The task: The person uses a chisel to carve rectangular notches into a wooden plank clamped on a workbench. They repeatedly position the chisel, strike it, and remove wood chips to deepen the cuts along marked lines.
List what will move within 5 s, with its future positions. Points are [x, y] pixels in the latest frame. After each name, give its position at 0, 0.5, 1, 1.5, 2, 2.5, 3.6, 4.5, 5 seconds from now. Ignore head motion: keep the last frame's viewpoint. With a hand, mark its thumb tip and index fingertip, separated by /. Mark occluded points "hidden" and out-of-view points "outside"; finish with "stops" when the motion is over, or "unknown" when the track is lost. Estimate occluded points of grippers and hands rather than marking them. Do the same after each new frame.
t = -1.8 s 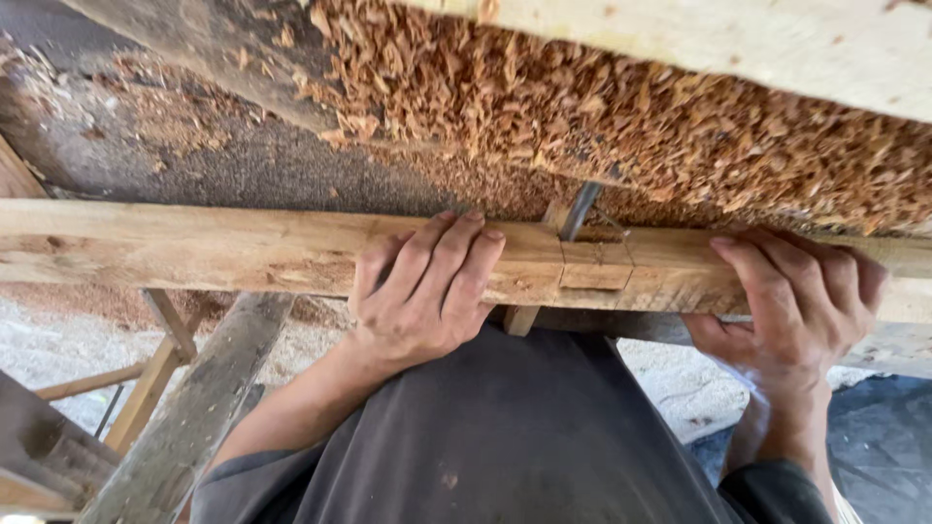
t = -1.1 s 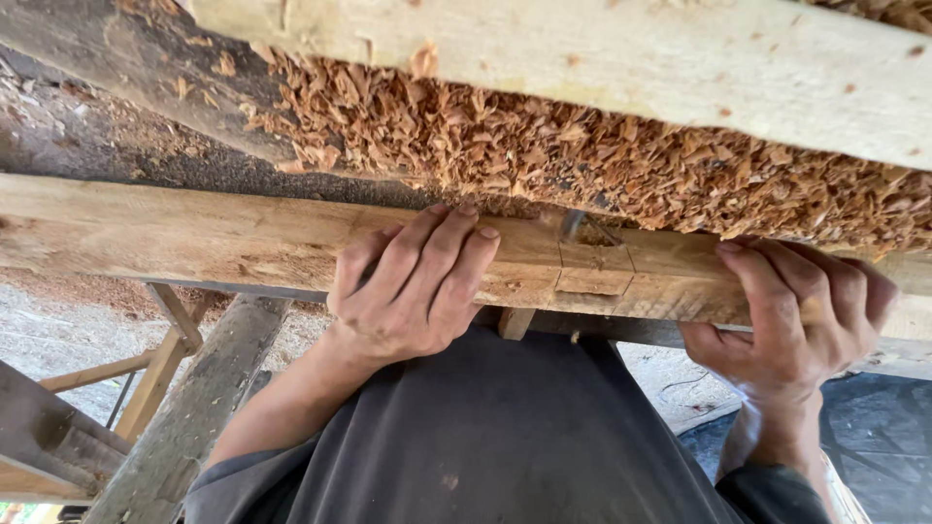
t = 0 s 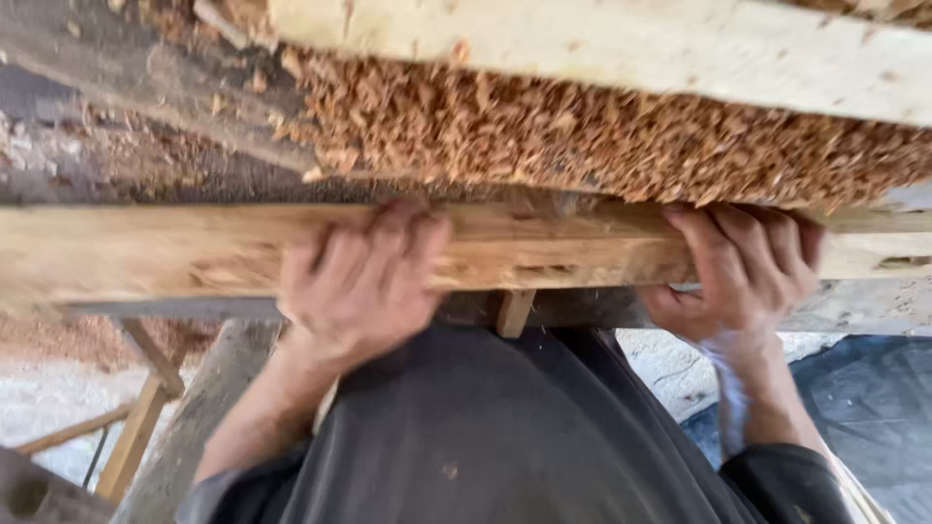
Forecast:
light wooden plank with rectangular slots: [422, 250] [416, 232] [440, 277] [472, 391] [516, 366] [560, 341] [604, 278] [630, 267] [652, 294]
left hand: [426, 232]/[423, 208] [412, 228]/[420, 193] [460, 304]/[424, 257] [564, 410]/[563, 374] unknown
right hand: [659, 243]/[687, 207] [649, 241]/[682, 207] [610, 307]/[659, 258] outside/[867, 520] [624, 408]/[693, 353] [561, 429]/[619, 367] [577, 295]/[629, 247] [584, 287]/[643, 236] [586, 299]/[651, 239]

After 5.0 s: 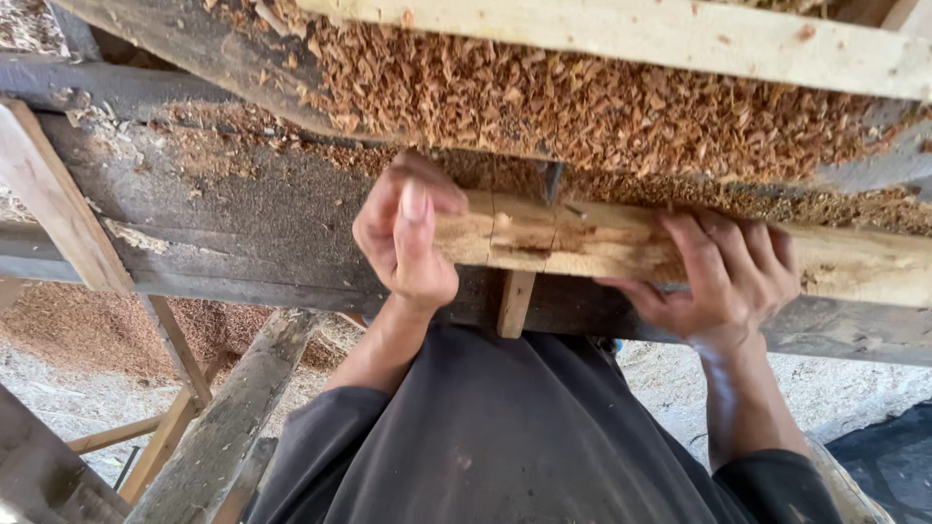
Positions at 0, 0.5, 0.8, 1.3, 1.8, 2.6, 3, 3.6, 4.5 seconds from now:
light wooden plank with rectangular slots: [677, 247] [653, 257] [651, 246] [645, 247] [647, 245] [647, 242] [651, 238] [649, 258] [637, 248]
left hand: [414, 199]/[445, 211] [433, 241]/[454, 253] [431, 226]/[453, 241] [434, 217]/[454, 227] [431, 217]/[455, 223] [450, 221]/[464, 227] [451, 216]/[467, 218] [450, 246]/[463, 247] [455, 240]/[469, 234]
right hand: [615, 274]/[671, 218] [612, 291]/[664, 245] [623, 286]/[669, 240] [627, 285]/[676, 236] [623, 280]/[677, 231] [625, 277]/[675, 230] [631, 274]/[681, 229] [629, 289]/[675, 241] [633, 285]/[682, 237]

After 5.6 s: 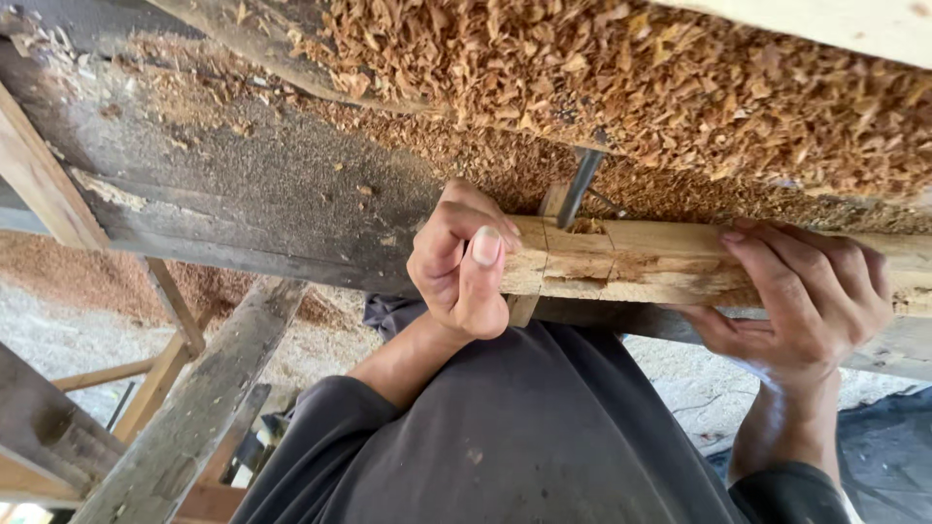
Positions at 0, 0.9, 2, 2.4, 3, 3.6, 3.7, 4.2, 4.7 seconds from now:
light wooden plank with rectangular slots: [706, 265] [701, 243] [690, 260] [690, 256] [685, 277] [674, 265] [669, 262] [712, 254] [713, 279]
left hand: [484, 235]/[499, 239] [494, 215]/[502, 221] [504, 235]/[507, 238] [503, 227]/[507, 233] [477, 227]/[494, 233] [463, 202]/[480, 206] [458, 228]/[471, 218] [462, 220]/[478, 203] [463, 204]/[489, 209]
right hand: [681, 284]/[738, 239] [691, 276]/[756, 234] [691, 275]/[749, 238] [690, 279]/[752, 239] [692, 285]/[746, 238] [649, 272]/[720, 223] [646, 284]/[714, 239] [678, 279]/[739, 234] [656, 281]/[719, 238]

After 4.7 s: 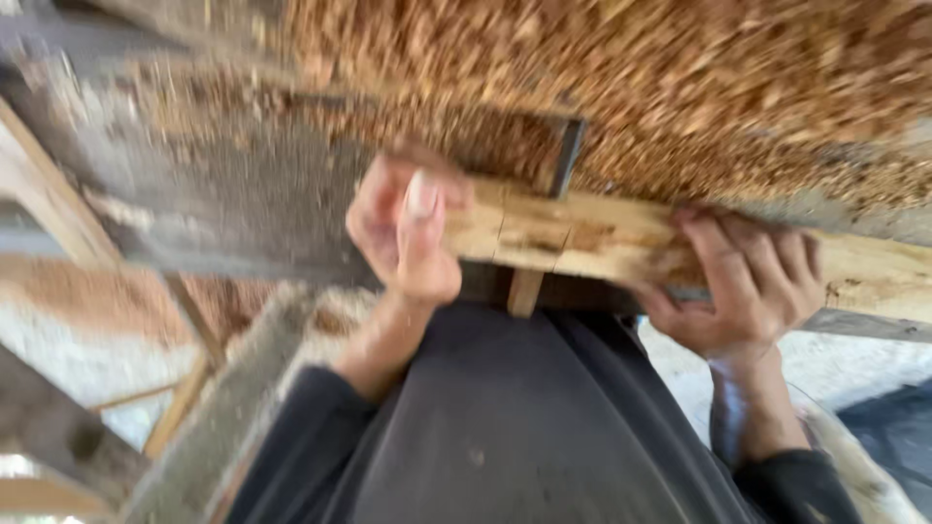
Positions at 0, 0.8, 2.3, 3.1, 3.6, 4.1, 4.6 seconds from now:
light wooden plank with rectangular slots: [677, 246] [693, 223] [407, 136] [332, 285] stops
left hand: [425, 177]/[454, 185] [447, 182]/[470, 191] [362, 424]/[312, 375] [339, 369]/[320, 365] [67, 404]/[90, 359] unknown
right hand: [637, 264]/[695, 218] [654, 243]/[721, 188] [410, 474]/[375, 478] [343, 374]/[303, 353] [367, 369]/[357, 351] [380, 384]/[374, 365] [375, 475]/[310, 491]

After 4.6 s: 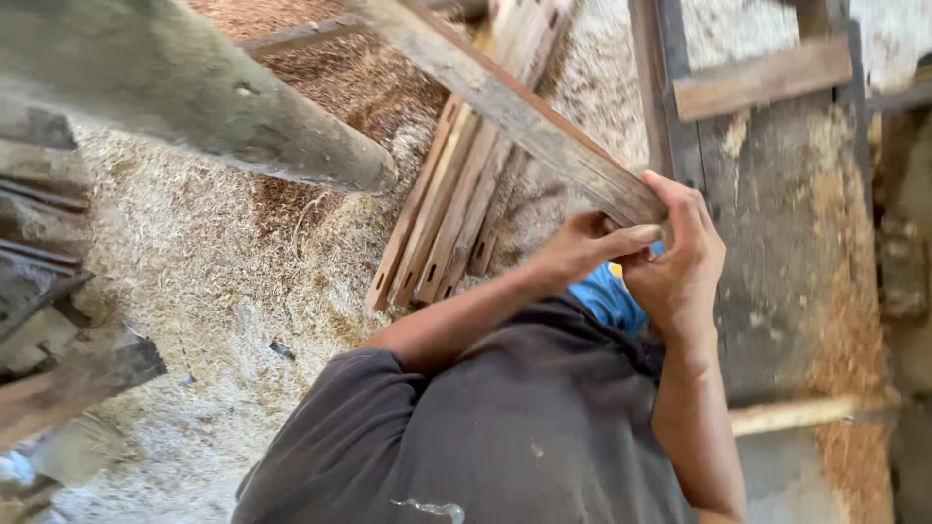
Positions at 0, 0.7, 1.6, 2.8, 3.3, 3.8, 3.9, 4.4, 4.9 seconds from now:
gray-streaked wooden plank with pencil marks: [488, 99] [529, 164] [670, 227] [712, 147] [784, 153] [826, 157] [827, 158] [836, 149] [843, 139]
left hand: [636, 223]/[648, 214] [456, 134]/[489, 106] [668, 188]/[686, 173] [697, 229]/[757, 198] [731, 242]/[782, 199] [812, 255]/[810, 206] [816, 253]/[810, 204] [840, 238]/[826, 199] [847, 223]/[838, 195]
right hand: [624, 220]/[648, 162] [761, 362]/[815, 350] [812, 481]/[866, 486] [797, 354]/[814, 356] [900, 378]/[838, 351] [926, 358]/[862, 335] [928, 358]/[865, 335] outside/[868, 343] outside/[874, 342]

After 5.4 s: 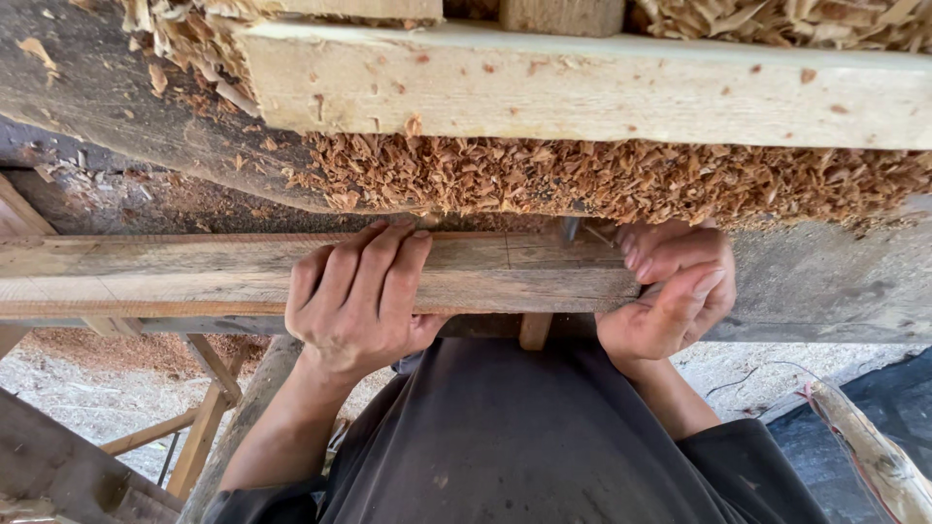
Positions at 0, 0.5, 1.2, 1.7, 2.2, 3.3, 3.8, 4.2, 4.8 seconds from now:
gray-streaked wooden plank with pencil marks: [306, 274] [302, 283] [297, 265] [296, 262] [299, 269] [300, 269] [309, 252] [297, 242] [311, 260]
left hand: [427, 281]/[413, 227] [461, 281]/[413, 235] [440, 280]/[414, 226] [431, 277]/[411, 222] [439, 268]/[410, 220] [446, 261]/[410, 208] [429, 268]/[412, 220] [456, 257]/[421, 201] [433, 273]/[418, 225]
right hand: [722, 276]/[658, 263] [718, 264]/[658, 273] [707, 259]/[649, 273] [713, 255]/[662, 273] [725, 255]/[694, 252] [711, 241]/[666, 259] [708, 242]/[658, 264] [719, 256]/[668, 272] [719, 250]/[671, 270]

